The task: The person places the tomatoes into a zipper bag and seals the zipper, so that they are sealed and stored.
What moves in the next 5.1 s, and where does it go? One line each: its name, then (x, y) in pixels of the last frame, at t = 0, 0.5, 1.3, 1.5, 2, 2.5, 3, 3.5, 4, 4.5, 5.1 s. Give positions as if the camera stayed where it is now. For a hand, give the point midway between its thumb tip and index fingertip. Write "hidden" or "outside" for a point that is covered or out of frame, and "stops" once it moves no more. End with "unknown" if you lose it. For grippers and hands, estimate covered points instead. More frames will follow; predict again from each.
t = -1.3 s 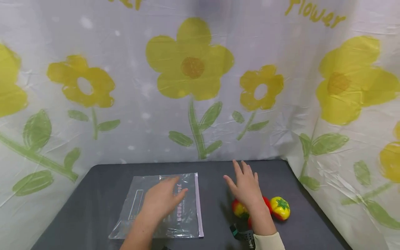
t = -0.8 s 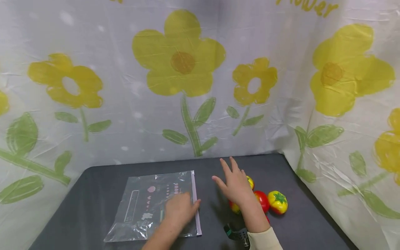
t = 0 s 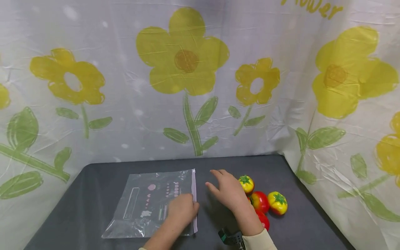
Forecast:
clear plastic zipper bag: (154, 204) (154, 202) (153, 199) (154, 198) (154, 196) (150, 195) stops
left hand: (190, 204) (186, 199) (172, 194) (165, 190) stops
right hand: (205, 178) (192, 196) (192, 205) (193, 205) (195, 200) (196, 191) (213, 180) (234, 173) (261, 172) (275, 182) (275, 191)

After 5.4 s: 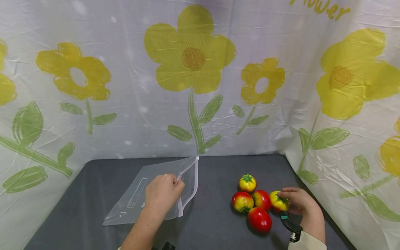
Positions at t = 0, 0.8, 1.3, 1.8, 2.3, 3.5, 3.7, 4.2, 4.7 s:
yellow-red tomato with green stem: (279, 201) (279, 200) (283, 195) (279, 185) (268, 178) (240, 177) (235, 177) (224, 180) (214, 182)
right hand: (275, 192) (274, 193) (280, 187) (277, 175) (265, 169) (237, 169) (233, 169) (223, 171) (213, 174)

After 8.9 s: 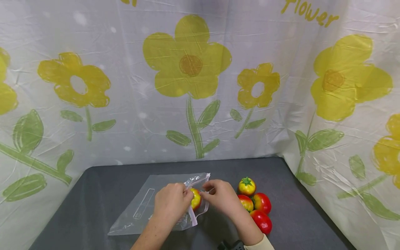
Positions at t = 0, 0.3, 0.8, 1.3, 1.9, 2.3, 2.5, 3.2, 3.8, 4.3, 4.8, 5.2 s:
right hand: (199, 191) (205, 187) (216, 182) (227, 177) (239, 174) (243, 175) (245, 175) (247, 180) (246, 182) (244, 182) stops

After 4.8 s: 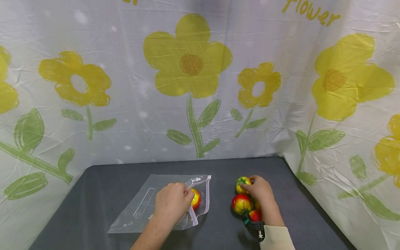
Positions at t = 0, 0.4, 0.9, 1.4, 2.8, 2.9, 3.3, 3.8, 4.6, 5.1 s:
yellow-red tomato with green stem: (244, 185) (243, 186) (242, 187) (243, 183) (229, 179) (226, 180) (217, 184) (211, 189) (201, 195) (202, 197)
right hand: (243, 182) (242, 183) (241, 184) (242, 181) (226, 175) (223, 176) (215, 181) (209, 186) (201, 193) (201, 195)

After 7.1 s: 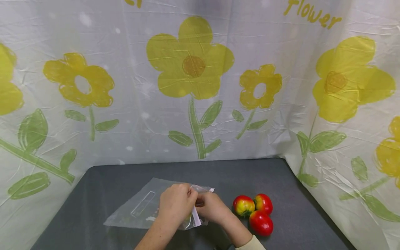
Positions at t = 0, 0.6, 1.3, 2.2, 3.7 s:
right hand: (187, 205) (193, 198) (207, 188) (227, 181) (255, 188)

